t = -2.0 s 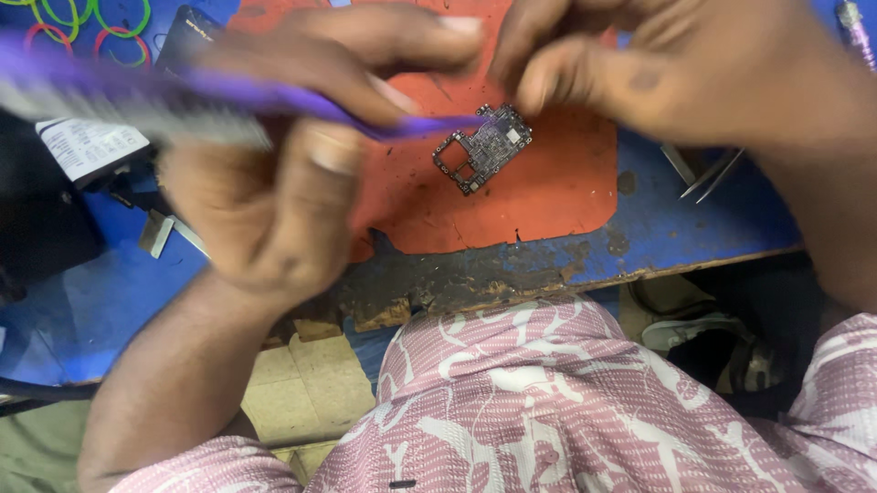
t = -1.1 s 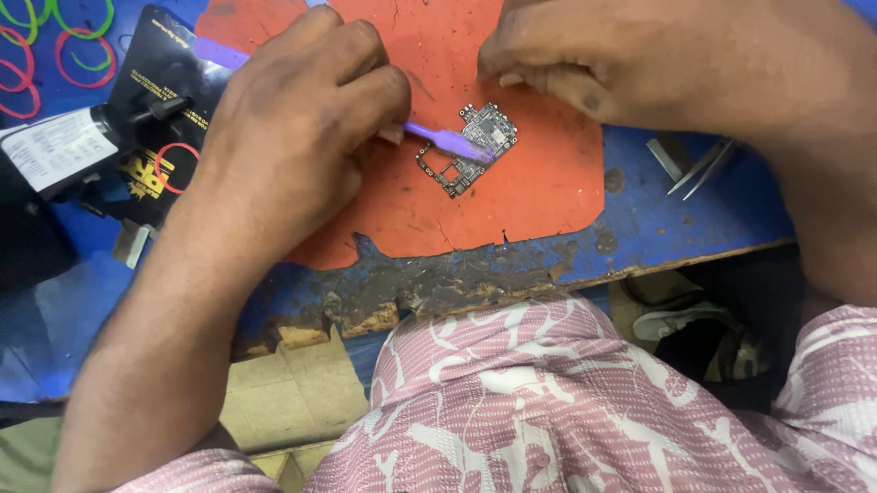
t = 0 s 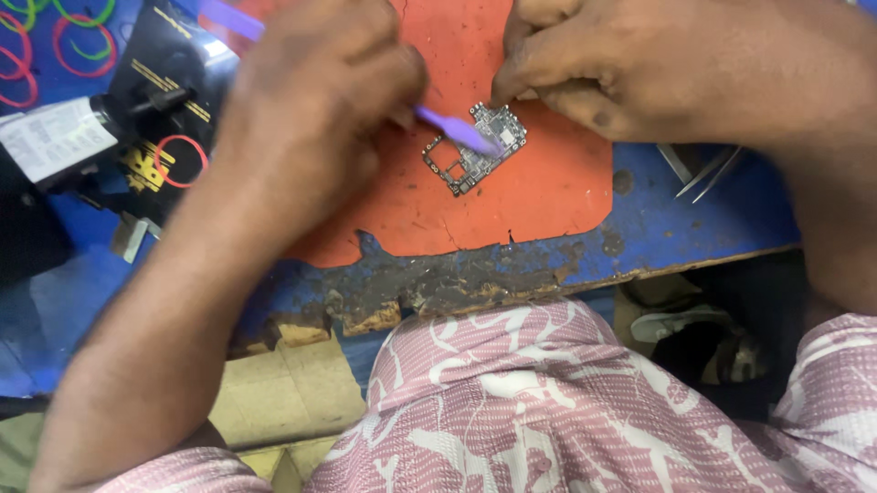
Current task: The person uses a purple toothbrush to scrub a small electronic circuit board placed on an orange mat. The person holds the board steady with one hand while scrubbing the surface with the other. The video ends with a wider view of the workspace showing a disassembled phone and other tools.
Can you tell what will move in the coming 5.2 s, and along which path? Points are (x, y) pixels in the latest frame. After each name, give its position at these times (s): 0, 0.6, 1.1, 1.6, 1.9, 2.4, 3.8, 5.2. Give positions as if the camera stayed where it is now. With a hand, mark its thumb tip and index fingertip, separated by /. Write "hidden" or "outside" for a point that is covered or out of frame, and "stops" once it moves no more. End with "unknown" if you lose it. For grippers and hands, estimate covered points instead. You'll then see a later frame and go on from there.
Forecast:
purple toothbrush: (354, 81) (361, 72) (389, 95) (386, 98) (391, 96) (371, 77) (388, 75) (384, 95)
left hand: (402, 123)/(401, 108) (400, 115)/(399, 107) (417, 122)/(413, 113) (423, 119)/(417, 106) (420, 109)/(415, 103) (416, 108)/(403, 103) (426, 106)/(418, 100) (420, 132)/(413, 120)

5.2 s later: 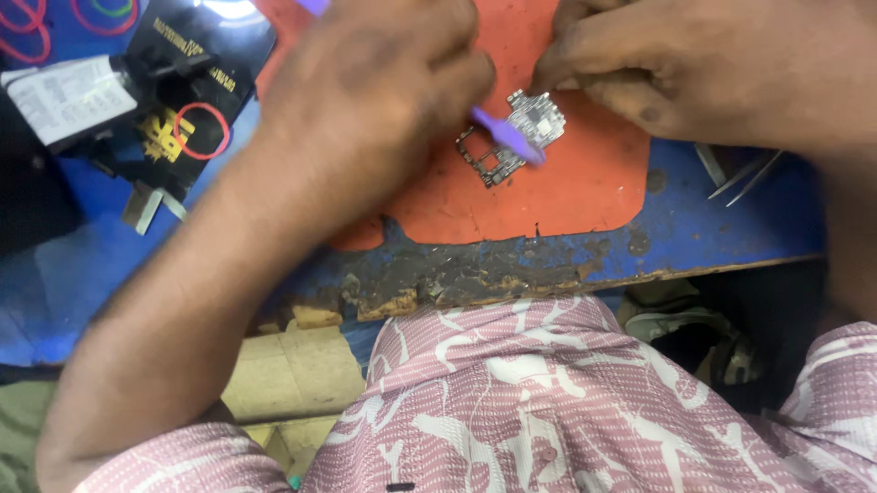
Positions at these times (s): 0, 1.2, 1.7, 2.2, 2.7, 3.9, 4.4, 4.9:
purple toothbrush: (421, 78) (413, 77) (435, 75) (423, 75) (423, 53) (410, 48) (425, 71) (408, 78)
left hand: (455, 120)/(449, 107) (451, 117)/(443, 107) (464, 104)/(457, 95) (466, 108)/(456, 99) (463, 93)/(454, 86) (453, 81)/(447, 77) (458, 106)/(450, 98) (456, 103)/(448, 97)

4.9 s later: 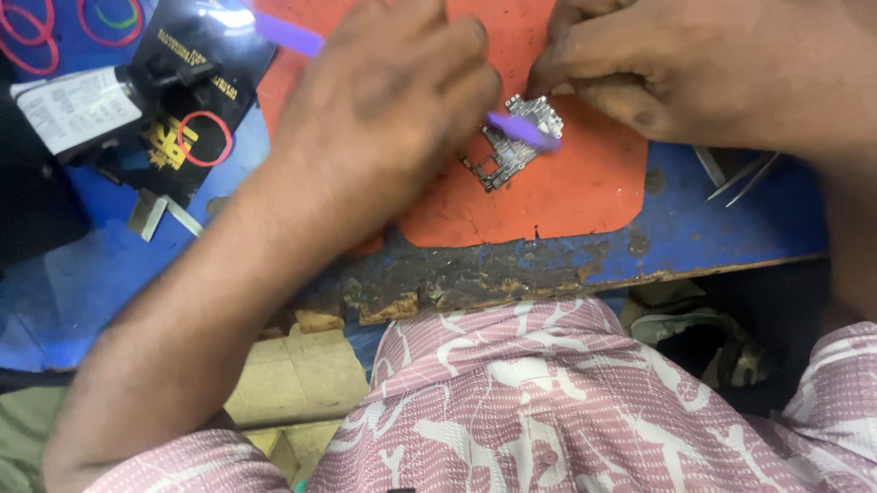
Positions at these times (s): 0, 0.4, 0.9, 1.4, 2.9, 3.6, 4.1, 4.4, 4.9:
purple toothbrush: (404, 82) (416, 91) (418, 95) (410, 55) (402, 53) (408, 65) (410, 81) (413, 95) (405, 82)
left hand: (452, 106)/(444, 100) (465, 124)/(455, 117) (463, 113)/(453, 106) (452, 98)/(445, 94) (436, 98)/(432, 96) (444, 103)/(441, 95) (450, 116)/(444, 107) (461, 135)/(450, 124) (457, 125)/(449, 116)

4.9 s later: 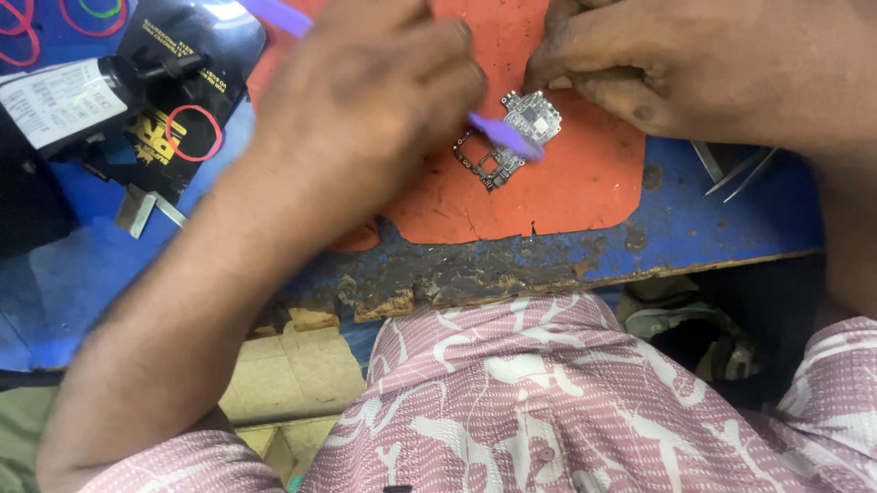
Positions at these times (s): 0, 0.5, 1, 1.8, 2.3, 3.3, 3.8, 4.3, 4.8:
purple toothbrush: (397, 77) (390, 71) (405, 95) (393, 80) (405, 74) (406, 69) (399, 57) (415, 89) (402, 61)
left hand: (452, 121)/(443, 112) (444, 111)/(438, 102) (453, 135)/(444, 125) (444, 129)/(435, 117) (445, 111)/(439, 102) (445, 105)/(439, 97) (445, 103)/(439, 94) (458, 115)/(449, 105) (445, 98)/(436, 92)

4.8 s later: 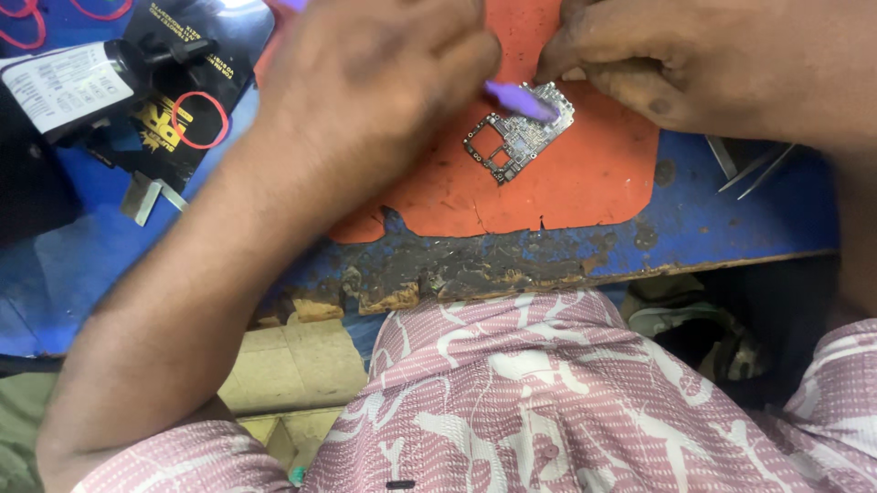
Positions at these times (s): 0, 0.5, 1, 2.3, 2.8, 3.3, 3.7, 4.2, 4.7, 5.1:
purple toothbrush: (415, 55) (426, 66) (419, 65) (393, 56) (424, 81) (421, 66) (430, 89) (411, 55) (432, 93) (426, 79)
left hand: (458, 94)/(449, 87) (462, 103)/(452, 94) (479, 111)/(468, 95) (442, 105)/(428, 98) (474, 134)/(461, 121) (460, 113)/(456, 99) (467, 119)/(459, 106) (458, 99)/(445, 89) (471, 124)/(460, 111) (478, 129)/(463, 117)
right hand: (582, 86)/(554, 73) (580, 96)/(541, 77) (585, 95)/(549, 75) (579, 104)/(538, 79) (583, 96)/(542, 77) (576, 89)/(546, 74) (580, 100)/(543, 78) (576, 92)/(547, 73) (581, 102)/(545, 73) (584, 96)/(544, 70)

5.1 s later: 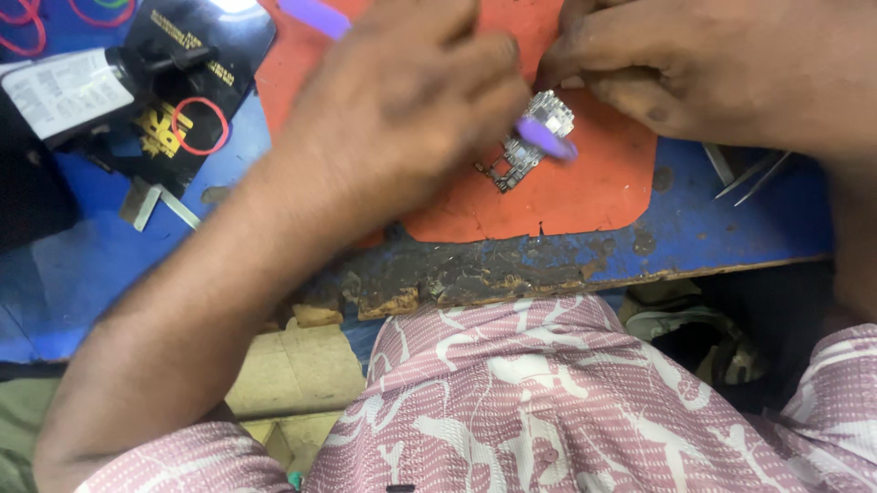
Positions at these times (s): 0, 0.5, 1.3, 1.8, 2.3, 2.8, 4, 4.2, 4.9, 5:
purple toothbrush: (430, 79) (417, 67) (433, 95) (411, 69) (424, 98) (408, 86) (407, 91) (406, 81) (413, 52) (420, 56)
left hand: (482, 131)/(467, 118) (461, 110)/(453, 99) (484, 139)/(475, 125) (460, 114)/(450, 104) (475, 148)/(465, 134) (467, 138)/(456, 128) (465, 137)/(446, 125) (451, 123)/(447, 112) (443, 96)/(441, 89) (450, 97)/(440, 90)

